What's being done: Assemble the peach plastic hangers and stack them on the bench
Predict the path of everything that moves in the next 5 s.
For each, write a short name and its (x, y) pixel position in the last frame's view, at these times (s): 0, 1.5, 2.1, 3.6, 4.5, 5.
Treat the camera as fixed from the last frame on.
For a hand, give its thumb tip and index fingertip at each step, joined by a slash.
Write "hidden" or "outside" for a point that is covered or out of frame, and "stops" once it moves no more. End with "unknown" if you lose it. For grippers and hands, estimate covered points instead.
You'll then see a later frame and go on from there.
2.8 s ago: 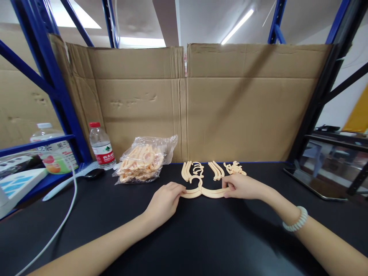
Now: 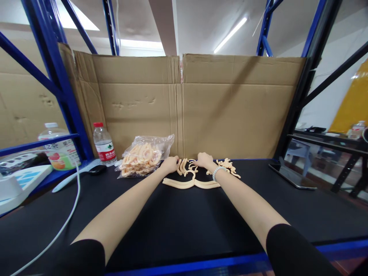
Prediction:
peach hanger arm: (178, 166) (183, 179) (185, 189) (183, 186) stops
peach hanger hook: (193, 164) (213, 162) (202, 174) (202, 173) (195, 182) (192, 181)
left hand: (181, 164)/(179, 161) (189, 181)/(188, 180) (191, 192)/(189, 190) (190, 189)/(187, 186) (200, 196)/(197, 196) (200, 193)/(199, 194)
right hand: (195, 163)/(198, 159) (205, 174)/(206, 174) (203, 185)/(201, 189) (199, 185)/(200, 188) (198, 187)/(200, 187) (211, 173)/(206, 171)

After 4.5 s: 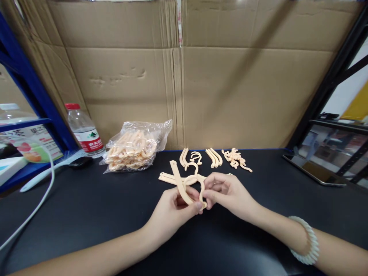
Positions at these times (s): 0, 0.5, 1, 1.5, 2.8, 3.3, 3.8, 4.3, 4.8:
peach hanger arm: (182, 188) (180, 188) (180, 188) (179, 187) (177, 189) (178, 193) (176, 193) (173, 187) (173, 185)
peach hanger hook: (198, 183) (194, 181) (195, 181) (193, 179) (195, 185) (193, 192) (191, 192) (190, 187) (191, 181)
peach hanger arm: (210, 158) (210, 158) (210, 156) (223, 156) (207, 172) (204, 177) (200, 180) (201, 183) (201, 179)
left hand: (206, 203)/(201, 201) (205, 198)/(204, 197) (206, 197)/(204, 197) (204, 196)/(198, 196) (203, 198)/(199, 198) (203, 202)/(201, 202) (202, 203)/(201, 202) (200, 199)/(195, 197) (199, 195)/(194, 194)
right hand: (203, 191)/(205, 190) (216, 167)/(211, 165) (215, 166)/(211, 167) (221, 155)/(215, 156) (205, 191)/(202, 187) (202, 196)/(199, 193) (201, 201)/(200, 199) (200, 203)/(199, 197) (198, 201)/(198, 194)

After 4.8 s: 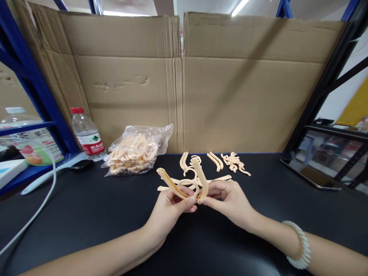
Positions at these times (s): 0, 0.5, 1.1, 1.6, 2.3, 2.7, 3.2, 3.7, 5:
peach hanger arm: (175, 188) (173, 185) (173, 184) (169, 180) (180, 198) (182, 198) (185, 194) stops
peach hanger hook: (191, 184) (191, 180) (191, 179) (182, 171) (191, 175) (192, 174) (192, 173) (195, 173) (195, 173)
peach hanger arm: (203, 181) (206, 175) (208, 175) (212, 187) (213, 198) (215, 197) (217, 194) (211, 195) (219, 195)
left hand: (200, 198)/(195, 197) (200, 195)/(194, 195) (198, 194)/(194, 194) (190, 185)/(182, 186) (174, 181)/(173, 182) (186, 198)/(187, 199) (181, 195)/(188, 197) (196, 209)/(193, 184) (198, 224)/(209, 221)
right hand: (199, 203)/(199, 196) (200, 200)/(201, 195) (199, 202)/(201, 195) (212, 187)/(214, 182) (229, 192)/(228, 193) (230, 191)/(227, 192) (234, 185)/(228, 187) (206, 198)/(203, 177) (214, 220)/(212, 221)

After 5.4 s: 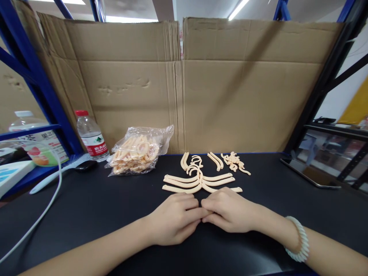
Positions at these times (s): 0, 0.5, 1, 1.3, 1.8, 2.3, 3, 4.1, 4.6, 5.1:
peach hanger arm: (182, 162) (182, 162) (182, 162) (182, 162) (180, 157) (192, 157) (184, 188) (183, 192) (180, 189) (178, 191)
peach hanger hook: (195, 161) (195, 161) (195, 161) (195, 161) (195, 159) (205, 144) (206, 174) (207, 179) (208, 178) (200, 181)
left hand: (198, 220)/(208, 219) (197, 218)/(210, 215) (190, 207)/(207, 202) (182, 168)/(187, 163) (182, 160)/(179, 155) (192, 165)/(193, 161) (191, 197)/(190, 195) (191, 202)/(191, 199) (192, 195)/(187, 194) (201, 202)/(195, 202)
right hand: (203, 218)/(213, 220) (204, 221)/(215, 220) (203, 206)/(209, 209) (202, 163)/(204, 167) (199, 161)/(201, 162) (203, 155)/(206, 156) (206, 194)/(205, 197) (203, 201)/(206, 200) (203, 199)/(206, 199) (200, 196)/(200, 194)

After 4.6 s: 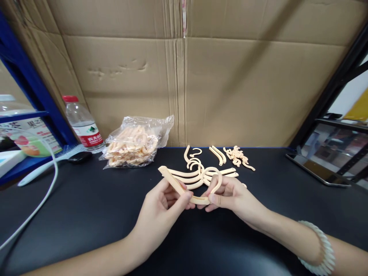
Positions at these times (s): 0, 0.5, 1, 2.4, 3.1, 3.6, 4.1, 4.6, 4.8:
peach hanger arm: (181, 190) (178, 191) (176, 188) (173, 194) (172, 195) (172, 198) (171, 196) (166, 191) (166, 189)
peach hanger hook: (215, 177) (204, 179) (190, 178) (200, 182) (190, 186) (190, 191) (191, 188) (186, 177) (185, 176)
peach hanger arm: (217, 156) (217, 156) (216, 153) (198, 153) (207, 167) (204, 176) (203, 178) (199, 171) (197, 170)
left hand: (193, 194)/(188, 192) (204, 202)/(196, 200) (201, 196)/(195, 197) (204, 204)/(201, 200) (202, 204)/(195, 202) (204, 208)/(197, 206) (202, 205)/(198, 204) (198, 196)/(193, 195) (197, 194)/(193, 193)
right hand: (207, 198)/(209, 197) (203, 195)/(202, 192) (223, 160)/(216, 159) (214, 171)/(206, 168) (206, 191)/(203, 187) (203, 199)/(198, 196) (201, 202)/(204, 200) (198, 195)/(200, 194) (197, 193)/(198, 194)

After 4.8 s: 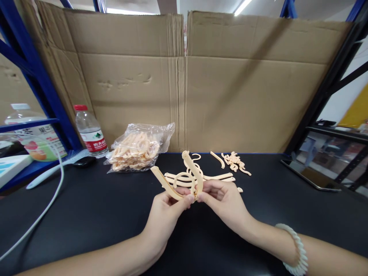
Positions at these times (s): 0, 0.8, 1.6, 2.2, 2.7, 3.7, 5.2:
peach hanger arm: (169, 189) (163, 181) (177, 203) (186, 200) (186, 197) (187, 194) (184, 193)
peach hanger hook: (186, 178) (198, 177) (204, 182) (206, 181) (204, 180) (202, 178) (201, 177)
peach hanger arm: (197, 173) (211, 189) (217, 204) (221, 200) (218, 198) (214, 192) (214, 190)
left hand: (196, 195)/(192, 195) (187, 187)/(183, 189) (171, 181)/(169, 178) (182, 204)/(189, 204) (184, 202)/(191, 198) (181, 192)/(190, 194) (182, 174)/(187, 173)
right hand: (196, 195)/(197, 196) (208, 189)/(209, 184) (236, 200)/(232, 199) (240, 193)/(234, 196) (220, 191)/(220, 192) (211, 194)/(207, 190) (206, 167)/(201, 169)

